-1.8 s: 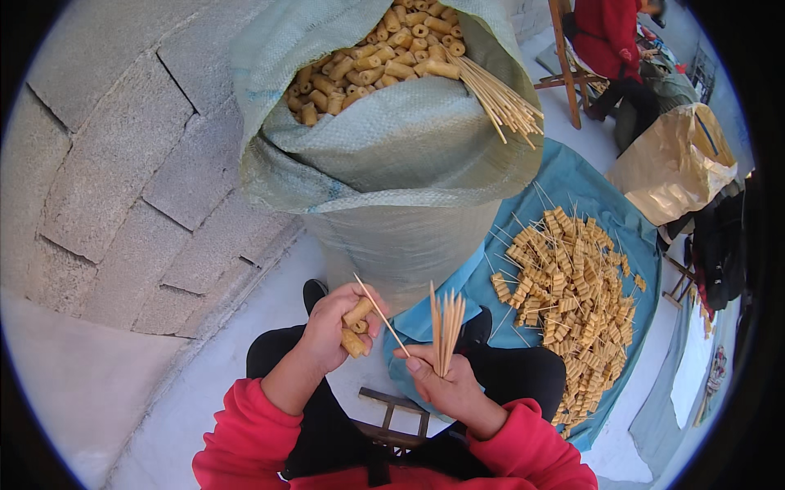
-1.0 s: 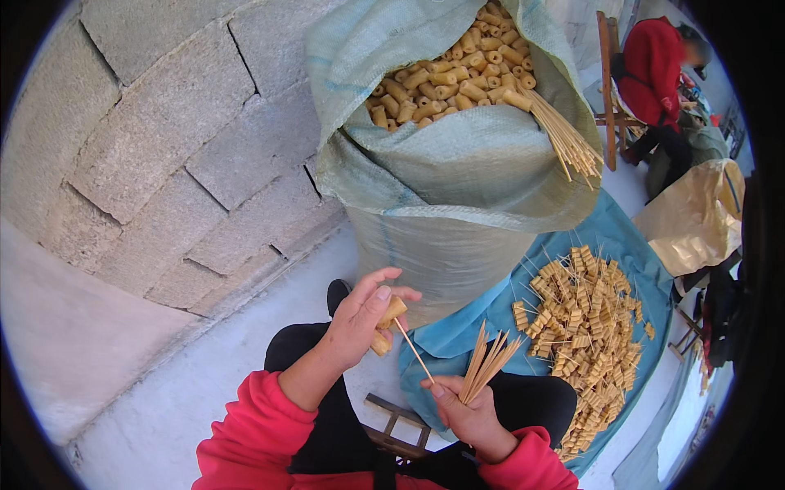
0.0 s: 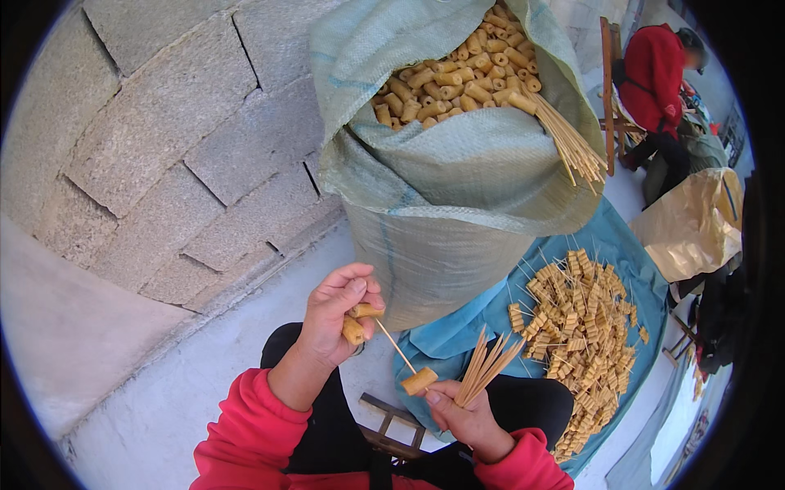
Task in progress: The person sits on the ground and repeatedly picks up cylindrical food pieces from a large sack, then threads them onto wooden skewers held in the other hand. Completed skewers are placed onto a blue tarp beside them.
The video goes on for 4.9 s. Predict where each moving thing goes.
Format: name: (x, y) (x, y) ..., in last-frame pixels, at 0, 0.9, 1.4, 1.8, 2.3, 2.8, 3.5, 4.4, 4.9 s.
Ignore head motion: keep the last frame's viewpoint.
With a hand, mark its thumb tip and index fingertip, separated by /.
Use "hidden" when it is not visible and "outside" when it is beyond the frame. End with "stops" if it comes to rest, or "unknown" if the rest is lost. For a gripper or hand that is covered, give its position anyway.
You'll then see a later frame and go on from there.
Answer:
bundle of wooden skewers: (482, 370) (494, 372) (489, 371) (470, 395) (492, 356) (456, 378) (467, 367) (471, 382) (457, 372)
single wooden skewer: (400, 352) (413, 346) (412, 347) (410, 361) (424, 331) (403, 346) (420, 342) (437, 328) (432, 331)
tan cylindrical food piece: (420, 381) (429, 377) (428, 376) (421, 384) (435, 364) (418, 375) (430, 370) (442, 362) (437, 363)
tan cylindrical food piece: (364, 311) (389, 306) (389, 306) (395, 325) (430, 347) (411, 362) (424, 355) (440, 347) (434, 348)
tan cylindrical food piece: (352, 331) (357, 327) (356, 340) (357, 350) (378, 329) (384, 302) (423, 340) (436, 331) (432, 331)
left hand: (358, 283)/(370, 271) (364, 284)/(372, 265) (380, 308)/(386, 312) (388, 329)/(390, 330) (386, 298)/(400, 307) (376, 290)/(388, 281) (420, 335)/(426, 315) (454, 95)/(434, 71) (447, 133)/(440, 105)
right hand: (431, 394)/(417, 394) (439, 391)/(426, 389) (436, 391)/(425, 390) (427, 399)/(420, 394) (439, 380)/(427, 378) (426, 391)/(419, 391) (433, 387)/(428, 385) (442, 384)/(438, 378) (440, 384)/(437, 370)

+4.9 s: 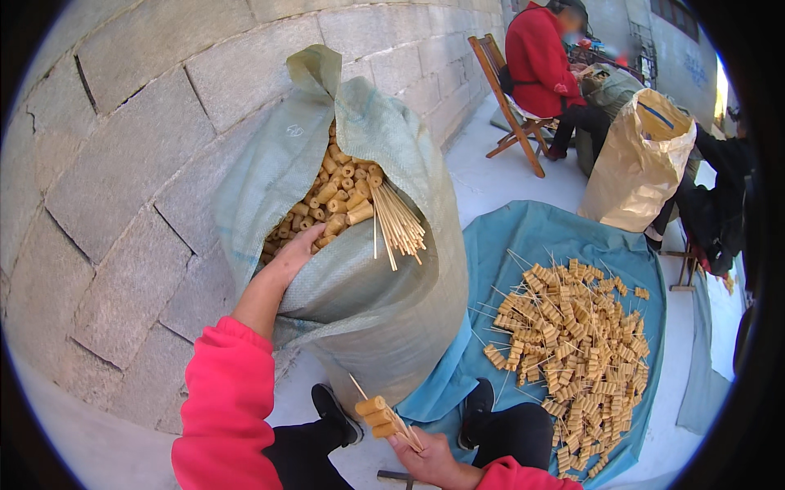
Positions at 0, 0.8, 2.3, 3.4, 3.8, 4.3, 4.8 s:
bundle of wooden skewers: (406, 431) (408, 420) (444, 437) (439, 428) (431, 425) (447, 415) (441, 427)
single wooden skewer: (370, 405) (378, 399) (375, 414) stops
tan cylindrical food piece: hidden hidden (338, 380) (364, 410) (365, 411) (368, 406) (372, 406)
tan cylindrical food piece: hidden hidden hidden (334, 389) (341, 394) (347, 389) (352, 398)
left hand: (332, 249)/(324, 226) (296, 265)/(294, 257) (325, 376)/(334, 370) (323, 371)/(348, 376) (336, 379)/(353, 384) (343, 390)/(355, 394) (353, 400)/(360, 398)
right hand: (393, 444)/(388, 434) (396, 435)/(394, 426) (400, 448)/(395, 444) (400, 445)/(403, 456) (402, 446)/(398, 447) stops

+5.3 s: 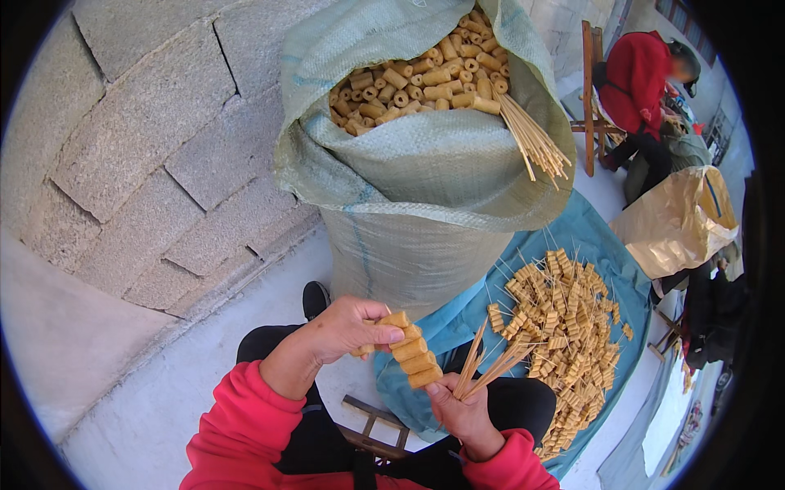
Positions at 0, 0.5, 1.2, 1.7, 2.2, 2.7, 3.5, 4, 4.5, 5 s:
bundle of wooden skewers: (482, 367) (498, 353) (418, 345) (459, 329) (475, 326) (468, 358) (484, 343) (472, 355) (457, 365) (452, 368)
single wooden skewer: hidden hidden hidden (429, 317) (442, 313) (404, 335) (427, 320) (406, 334) (395, 342) (398, 344)
tan cylindrical food piece: hidden hidden hidden (415, 349) (428, 351) (383, 288) (435, 346) (418, 362) (410, 369) (410, 368)
tan cylindrical food piece: hidden hidden (379, 344) (399, 349) (390, 368) (361, 323) (371, 310) (376, 302) (373, 300) (384, 305)
tan cylindrical food piece: hidden (379, 345) (370, 354) (395, 364) (383, 379) (364, 342) (401, 380) (368, 345) (363, 341) (370, 345)
left hand: (399, 329)/(399, 331) (408, 323)/(409, 322) (405, 317)/(409, 329) (412, 322)/(420, 318) (418, 341)/(420, 355) (367, 282)/(387, 292) (427, 341)/(434, 347) (368, 284)/(391, 292) (365, 278)/(385, 297) (381, 291)/(395, 302)
right hand: (430, 385)/(423, 390) (476, 354)/(451, 350) (407, 370)/(376, 379) (423, 356)/(417, 349) (435, 352)/(432, 343) (425, 378)/(412, 371) (438, 363)/(428, 355) (426, 377)/(415, 371) (420, 384)/(412, 383) (420, 383)/(413, 376)

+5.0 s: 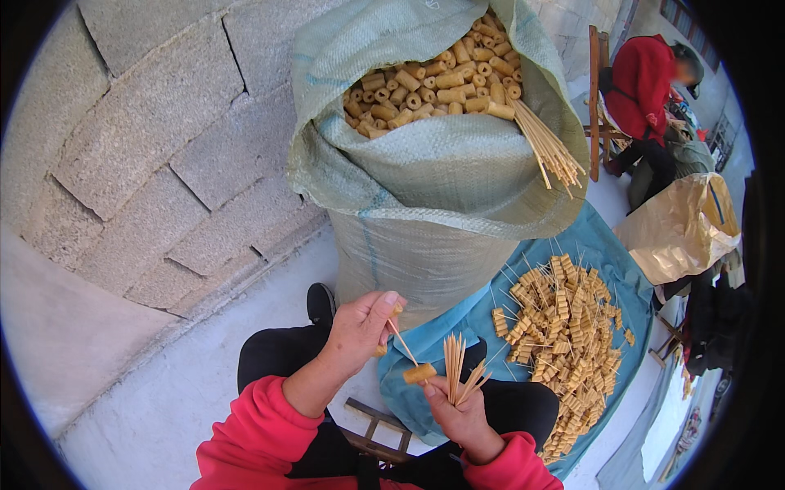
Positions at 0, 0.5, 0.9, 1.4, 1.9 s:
bundle of wooden skewers: (460, 374) (460, 372) (460, 381) (441, 384) (430, 388)
single wooden skewer: (406, 349) (417, 343) (397, 353) (385, 359) (388, 362)
tan cylindrical food piece: (418, 374) (425, 369) (413, 380) (404, 387) (404, 386)
tan cylindrical food piece: (394, 310) (416, 320) (407, 366) (398, 373) (397, 374)
tan cylindrical food piece: (379, 350) (393, 360) (375, 335) (360, 320) (371, 325)
left hand: (391, 296)/(404, 307) (414, 323)/(421, 330) (362, 284)/(381, 288) (347, 271)/(358, 269) (364, 283)/(372, 275)
right hand: (428, 388)/(420, 382) (429, 385)/(424, 376) (422, 394)/(415, 388) (414, 405)/(409, 397) (415, 407)/(409, 390)

